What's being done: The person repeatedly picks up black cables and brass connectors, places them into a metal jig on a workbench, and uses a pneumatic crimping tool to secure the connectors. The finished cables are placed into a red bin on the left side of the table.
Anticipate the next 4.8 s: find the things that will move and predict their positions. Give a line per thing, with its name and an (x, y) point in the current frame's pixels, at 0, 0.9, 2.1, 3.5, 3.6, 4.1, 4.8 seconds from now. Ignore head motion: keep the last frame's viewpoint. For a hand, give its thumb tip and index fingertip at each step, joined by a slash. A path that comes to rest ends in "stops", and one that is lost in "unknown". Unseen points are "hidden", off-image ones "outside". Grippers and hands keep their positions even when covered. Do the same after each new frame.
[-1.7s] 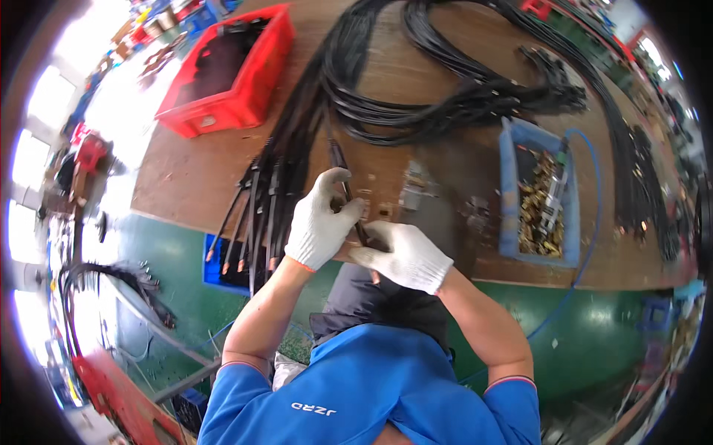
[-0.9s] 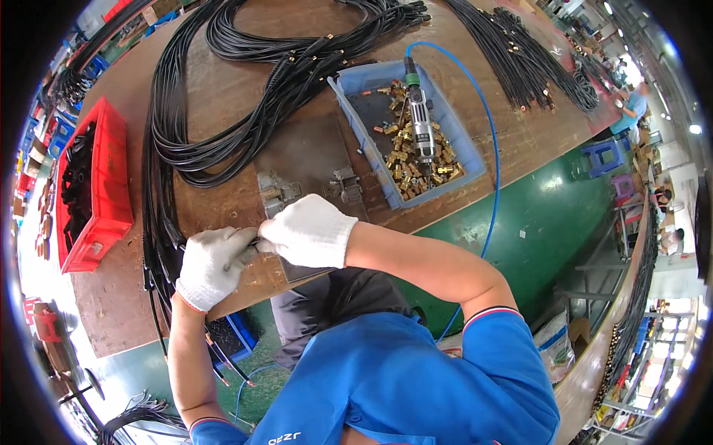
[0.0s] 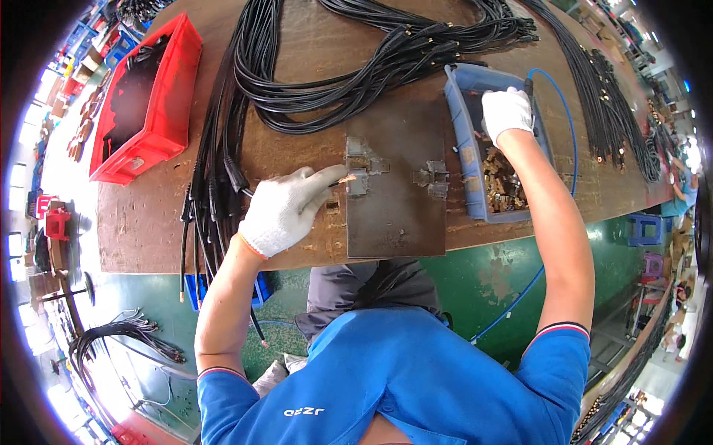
brass connector: hidden hidden (365, 169) (355, 164) (351, 161) (357, 163) (369, 161)
silver and green pneumatic screwdriver: (529, 95) (529, 95) (529, 95) (529, 95) (529, 95) (529, 95) (536, 126)
left hand: (321, 193)/(341, 167) (331, 194)/(344, 167) (314, 194)/(351, 160) (336, 179)/(342, 163) (333, 174)/(340, 159) (338, 176)/(349, 158) (342, 172)/(351, 155)
right hand: (490, 107)/(493, 107) (497, 83)/(497, 75) (380, 174)/(366, 158) (365, 171)/(362, 157) (362, 166)/(359, 152) (366, 159)/(366, 152) (520, 133)/(543, 114)

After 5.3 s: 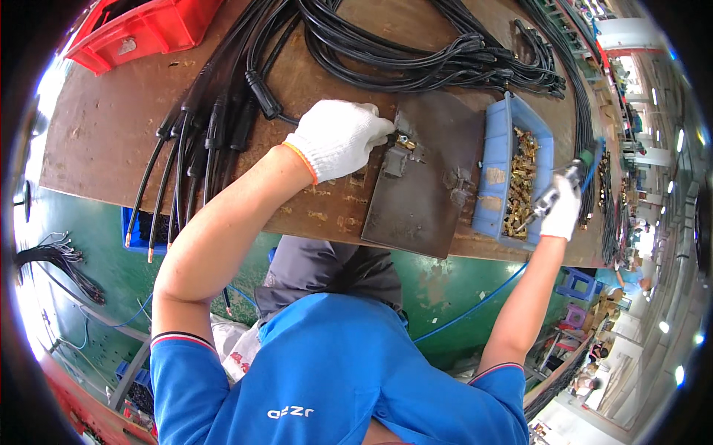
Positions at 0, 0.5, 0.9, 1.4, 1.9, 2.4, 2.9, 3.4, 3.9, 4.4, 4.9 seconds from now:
black cable with rubber sleeve: (264, 96) (258, 95) (258, 95) (258, 95) (257, 96) (257, 95) (265, 92) (272, 92) (285, 89) (310, 93) (368, 144)
brass connector: (405, 144) (400, 143) (400, 144) (400, 144) (401, 146) (396, 143) (400, 154) (411, 145) (417, 162) (457, 132) (432, 167)
silver and green pneumatic screwdriver: (554, 195) (531, 140) (507, 116) (487, 106) (488, 110) (483, 104) (553, 166) (536, 171) stops
right hand: (558, 177)/(561, 174) (554, 117)/(546, 98) (501, 105)/(509, 81) (441, 123)/(462, 86) (437, 110)/(461, 88) (451, 90)/(466, 68) (561, 138)/(559, 144) (513, 136)/(514, 121) (425, 156)/(409, 149) (477, 128)/(454, 121) (435, 182)/(440, 157)

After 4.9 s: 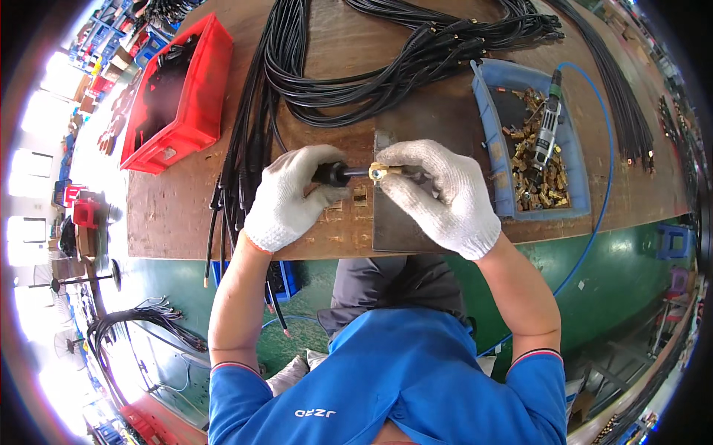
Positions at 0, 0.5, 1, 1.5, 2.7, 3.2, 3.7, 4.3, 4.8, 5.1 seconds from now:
black cable with rubber sleeve: (331, 174) (335, 174) (345, 189) (353, 191) (364, 78) (372, 83) (353, 79) (361, 165) (444, 48) hidden
brass connector: (378, 171) (377, 178) (363, 188) (366, 190) hidden hidden hidden (373, 174) (466, 45) hidden
left hand: (338, 193)/(335, 155) (336, 192)/(340, 157) (344, 204)/(351, 171) (338, 203)/(352, 169) (366, 35)/(394, 65) (391, 86)/(402, 90) (383, 74)/(390, 79) (321, 115)/(373, 127) (343, 121)/(386, 132) (359, 158)/(374, 162)
right hand: (387, 183)/(383, 160) (386, 192)/(386, 177) (376, 198)/(373, 186) (376, 196)/(376, 187) (398, 56)/(383, 66) (388, 68)/(375, 80) (384, 72)/(375, 78) (361, 200)/(372, 150) (460, 69)/(459, 73) (365, 126)/(390, 105)

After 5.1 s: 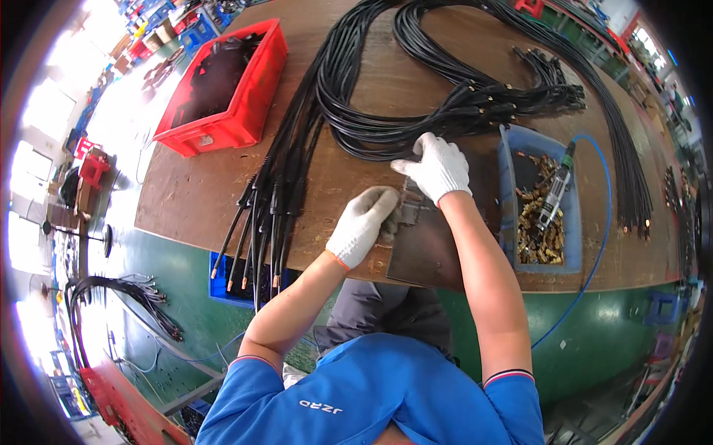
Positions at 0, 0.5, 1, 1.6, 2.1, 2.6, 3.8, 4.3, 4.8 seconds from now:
black cable with rubber sleeve: hidden hidden hidden (316, 197) (348, 221) (355, 219) (287, 176) stops
brass connector: hidden hidden hidden hidden hidden hidden hidden (446, 200) (426, 197)
bunch of black cables with bare copper ends: (274, 189) (274, 189) (283, 188) (307, 190) (298, 197) stops
left hand: (390, 192)/(401, 199) (365, 227)/(357, 215) (293, 154)/(266, 158) (285, 165)/(279, 173) (350, 236)/(361, 203) (340, 222)/(348, 207) (384, 220)/(408, 208) (383, 208)/(411, 192) (386, 207)/(411, 188)
right hand: (398, 164)/(423, 151) (397, 142)/(416, 122) (326, 254)/(334, 239) (327, 273)/(348, 255) (362, 243)/(368, 234) (402, 244)/(410, 237) (531, 186)/(534, 177) (463, 200)/(455, 190) (443, 200)/(433, 188)

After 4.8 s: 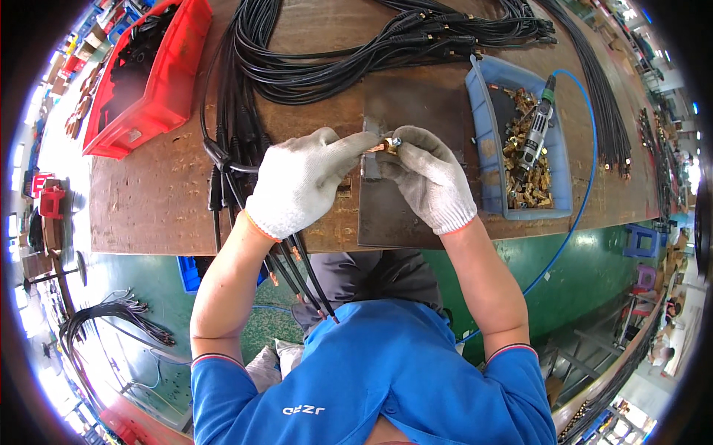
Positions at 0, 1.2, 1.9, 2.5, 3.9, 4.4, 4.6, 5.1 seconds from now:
black cable with rubber sleeve: (216, 154) (214, 153) (218, 150) (221, 147) (224, 147) (227, 143) (222, 148) (225, 149)
brass connector: (391, 145) (375, 152) (378, 145) (369, 145) (380, 144) stops
silver and green pneumatic screwdriver: (537, 130) (537, 130) (537, 130) (537, 130) (548, 119) (569, 111) (466, 86) (408, 81)
left hand: (343, 163)/(371, 137) (351, 168)/(357, 148) (355, 155)/(359, 142) (354, 152)/(357, 139) (360, 147)/(359, 139) stops
right hand: (412, 146)/(398, 133) (385, 155)/(378, 144) (387, 151)/(381, 142) (381, 145)/(382, 135) (533, 132)/(562, 114) (624, 88)/(598, 70) (504, 51)/(489, 32) (407, 93)/(401, 57)

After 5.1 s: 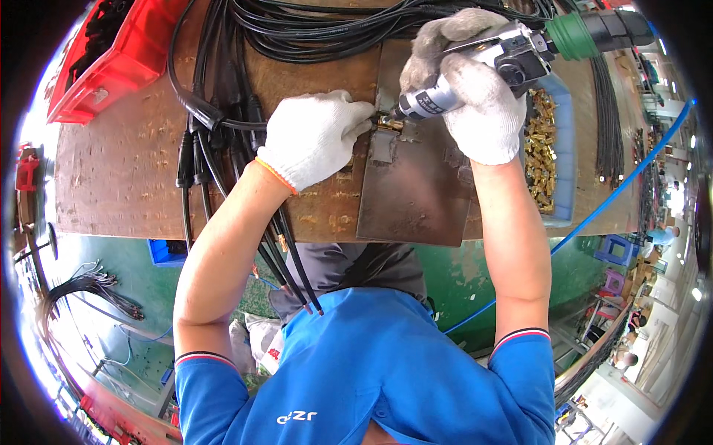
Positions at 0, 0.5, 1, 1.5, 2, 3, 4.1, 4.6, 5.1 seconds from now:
black cable with rubber sleeve: (202, 111) (201, 108) (198, 108) (185, 114) (190, 110) (251, 106) (364, 169) (376, 174) (383, 151)
brass connector: (390, 123) (388, 123) (386, 121) (379, 113) (401, 147) (473, 103) (426, 189) (416, 185) (404, 145)
silver and green pneumatic screwdriver: (496, 67) (458, 64) (459, 70) (607, 108) (550, 128) (558, 140) stops
left hand: (363, 122)/(364, 112) (361, 122)/(364, 113) (360, 121)/(363, 110) (352, 116)/(356, 99) (366, 155)/(368, 136) (267, 107)/(275, 46) (355, 183)/(368, 138) (365, 194)/(373, 146) (337, 168)/(387, 106)
right hand: (454, 73)/(459, 29) (389, 75)/(411, 48) (398, 76)/(411, 53) (626, 80)/(616, 68) (544, 113)/(559, 115) (488, 91)/(467, 91) (432, 206)/(441, 181) (425, 195)/(432, 179) (408, 162)/(407, 133)

